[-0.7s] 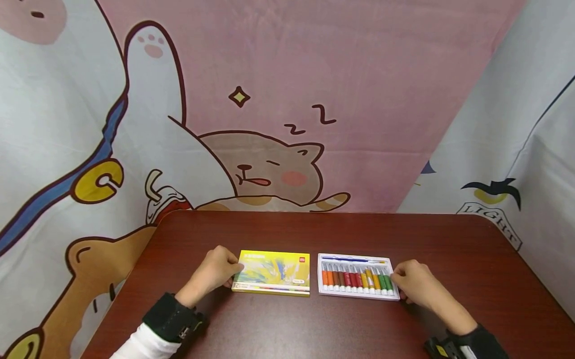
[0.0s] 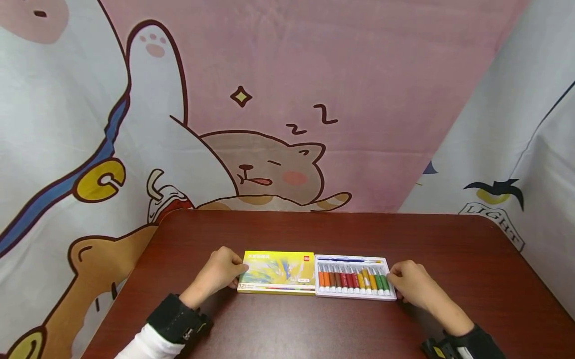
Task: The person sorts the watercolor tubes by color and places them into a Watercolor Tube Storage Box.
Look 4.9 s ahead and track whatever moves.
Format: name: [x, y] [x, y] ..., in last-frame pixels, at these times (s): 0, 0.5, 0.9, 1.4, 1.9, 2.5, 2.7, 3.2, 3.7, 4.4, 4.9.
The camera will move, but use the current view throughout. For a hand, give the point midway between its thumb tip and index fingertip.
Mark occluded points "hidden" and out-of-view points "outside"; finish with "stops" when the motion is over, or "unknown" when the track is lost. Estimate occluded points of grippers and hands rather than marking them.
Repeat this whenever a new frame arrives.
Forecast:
yellow watercolor box sleeve: [278, 272] [277, 273] [278, 272] [280, 272] [281, 273] [286, 274] [287, 275] [292, 275] [298, 276] [314, 278] [316, 279]
left hand: [244, 273] [245, 272] [244, 273] [246, 273] [247, 273] [252, 274] [252, 275] [257, 276] [261, 277] [279, 280] [280, 280]
right hand: [389, 283] [389, 282] [389, 283] [388, 283] [386, 282] [380, 283] [377, 284] [368, 283] [359, 283] [355, 286] [356, 288]

